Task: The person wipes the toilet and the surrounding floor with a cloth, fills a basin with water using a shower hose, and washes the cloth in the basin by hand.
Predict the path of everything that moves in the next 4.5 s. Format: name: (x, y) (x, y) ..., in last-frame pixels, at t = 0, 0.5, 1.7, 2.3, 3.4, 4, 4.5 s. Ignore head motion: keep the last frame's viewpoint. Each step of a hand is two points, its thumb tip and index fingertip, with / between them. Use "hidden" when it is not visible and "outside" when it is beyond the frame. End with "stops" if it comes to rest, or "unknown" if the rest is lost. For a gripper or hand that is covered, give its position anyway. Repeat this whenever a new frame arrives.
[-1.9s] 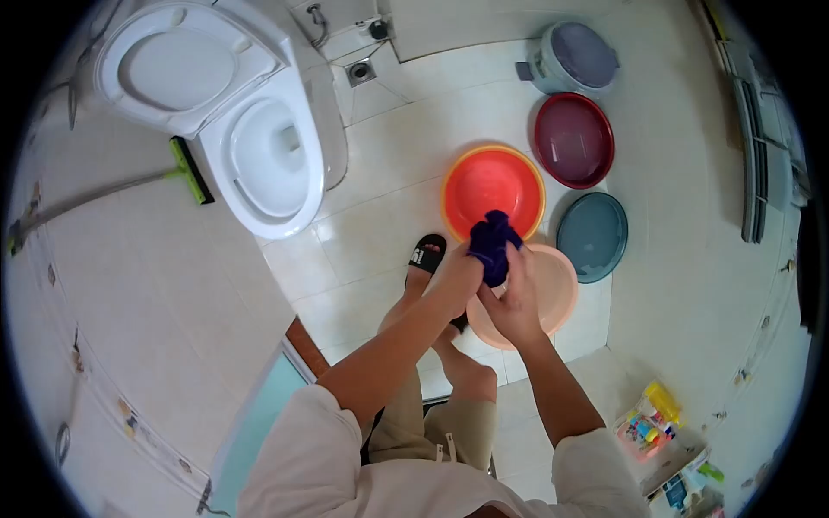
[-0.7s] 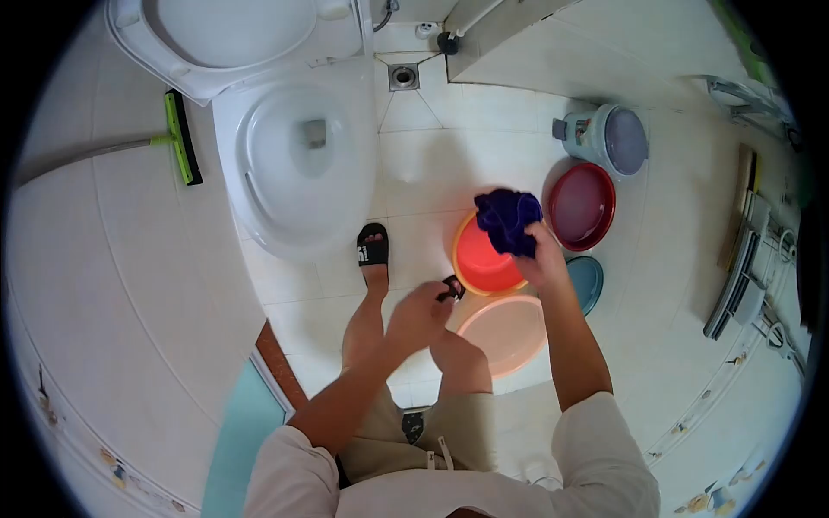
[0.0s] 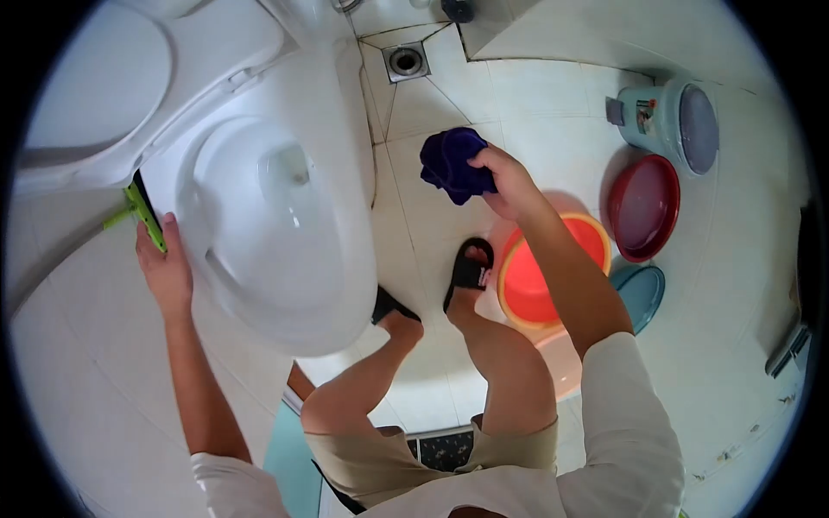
dark purple cloth: (456, 163) (376, 31) (395, 24) (395, 24) outside (433, 17) (455, 80)
small white pump bottle: outside outside outside (535, 73) stops
left hand: (164, 218)/(141, 222) (163, 215)/(151, 207) stops
right hand: (474, 158)/(454, 146) (363, 56)/(363, 41) outside (522, 72)/(535, 71) (429, 7)/outside (439, 34)/(439, 22) (456, 103)/(454, 82)

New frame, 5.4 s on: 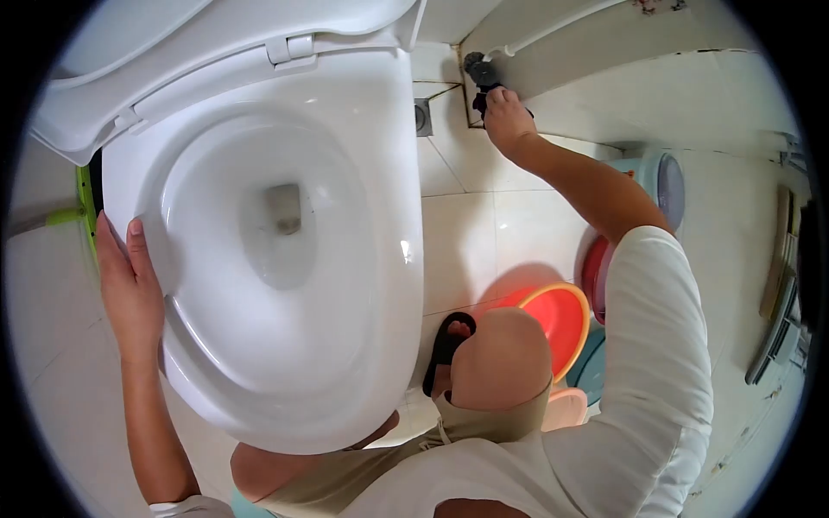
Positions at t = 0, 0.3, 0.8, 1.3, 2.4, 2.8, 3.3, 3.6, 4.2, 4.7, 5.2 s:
dark purple cloth: (484, 101) (553, 64) (463, 113) outside (381, 37) (379, 43) (375, 78) (380, 95) (384, 87) (375, 203) (378, 265)
left hand: (129, 221)/(105, 211) (132, 220)/(107, 207) (131, 219)/(105, 201) (131, 223)/(106, 207) (135, 219)/(115, 201) stops
right hand: (497, 119)/(499, 112) (556, 81)/(562, 73) (472, 89)/(474, 83) outside (403, 31)/(387, 28) (414, 35)/(382, 32) (387, 88)/(378, 76) (379, 108)/(379, 89) (382, 106)/(378, 87) (383, 217)/(375, 203) (388, 266)/(380, 256)

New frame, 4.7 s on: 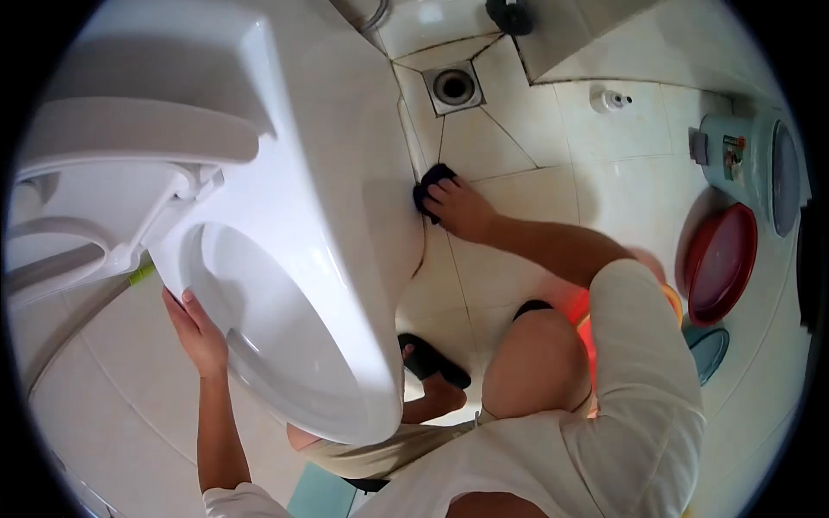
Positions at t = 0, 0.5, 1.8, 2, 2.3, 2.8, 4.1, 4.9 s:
dark purple cloth: (433, 189) (446, 252) (411, 38) (420, 16) (473, 9) (504, 106) (510, 190) hidden
right hand: (439, 208)/(429, 193) (452, 256)/(444, 245) (427, 48)/(410, 29) (431, 28)/(418, 13) (470, 19)/(467, 8) (498, 134)/(499, 108) (495, 202)/(505, 176) (532, 191)/(520, 189)

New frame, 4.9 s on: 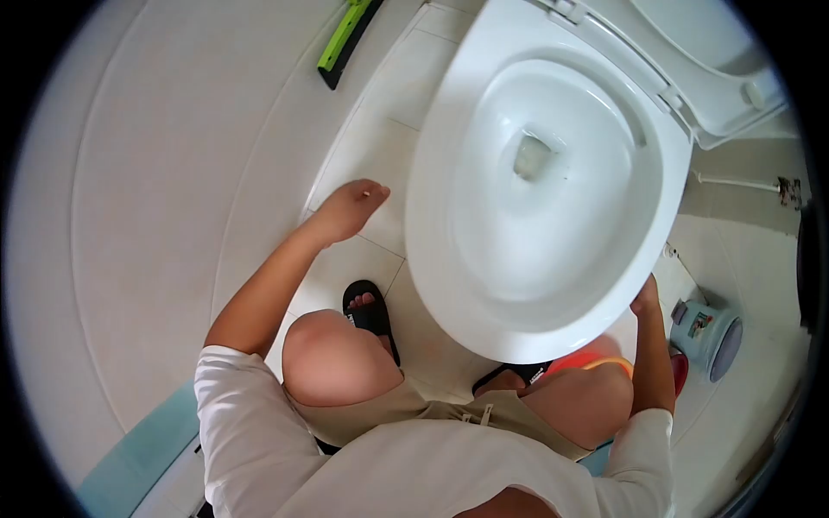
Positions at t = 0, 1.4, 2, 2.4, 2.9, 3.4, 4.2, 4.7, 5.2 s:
dark purple cloth: hidden (324, 211) (340, 177) (393, 74) (421, 39) (470, 42) (492, 38) (484, 70) (459, 135)
left hand: (385, 190)/(380, 194) (344, 230)/(326, 199) (366, 189)/(341, 166) (413, 82)/(401, 59) (440, 44)/(424, 24) (475, 54)/(487, 38) (483, 31)/(488, 32) (485, 77)/(476, 65) (463, 143)/(463, 128)
right hand: (638, 257)/(626, 252) (664, 144)/(655, 123) (692, 216)/(699, 212) (695, 228)/(683, 234) (696, 237)/(676, 241) (696, 243)/(679, 247) (699, 238)/(688, 244) (700, 233)/(690, 240) (699, 231)/(689, 235)

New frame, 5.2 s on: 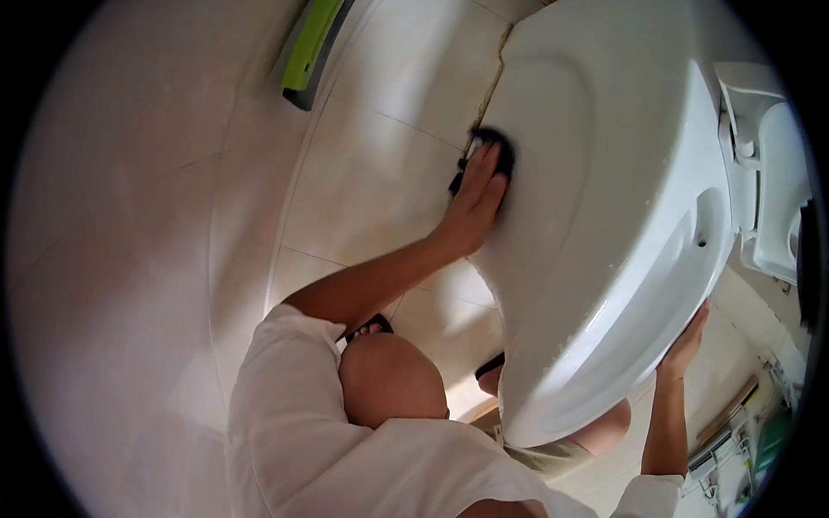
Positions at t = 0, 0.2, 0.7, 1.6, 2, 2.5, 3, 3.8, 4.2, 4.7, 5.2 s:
dark purple cloth: (487, 158) (522, 122) (598, 170) (742, 183) (727, 208) (696, 166) (677, 297) (613, 473) (578, 323) (567, 198) (472, 228)
left hand: (497, 176)/(490, 143) (522, 134)/(520, 109) (587, 183)/(605, 126) (721, 230)/(721, 162) (793, 182)/(760, 86) (629, 87)/(593, 69) (553, 136)/(536, 117) outside/(684, 483) (547, 314)/(581, 269) (570, 176)/(578, 165) (469, 218)/(472, 202)
right hand: (707, 304)/(694, 288) (708, 305)/(697, 289) (708, 301)/(695, 284) (708, 299)/(700, 272) (688, 236)/(751, 191) (705, 196)/(723, 176) (699, 302)/(709, 282) outside/(683, 452) (764, 319)/(770, 280) (712, 293)/(695, 267) (710, 298)/(697, 268)

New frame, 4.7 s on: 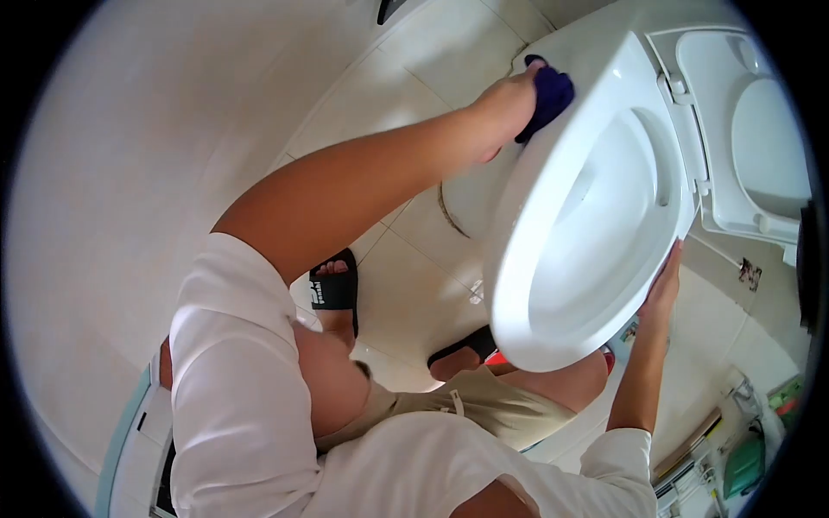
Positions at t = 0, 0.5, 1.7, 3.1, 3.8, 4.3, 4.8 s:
dark purple cloth: (547, 96) (460, 165) (483, 242) (515, 224) (477, 323) (505, 384) hidden
left hand: (548, 62)/(555, 85) (461, 149)/(463, 147) (469, 241)/(463, 223) (540, 264)/(499, 202) (515, 322)/(480, 309) (516, 371)/(498, 359) unknown
right hand: (678, 245)/(660, 235) (677, 242)/(662, 230) (678, 241)/(660, 225) (678, 240)/(663, 222) (671, 238)/(652, 220) stops

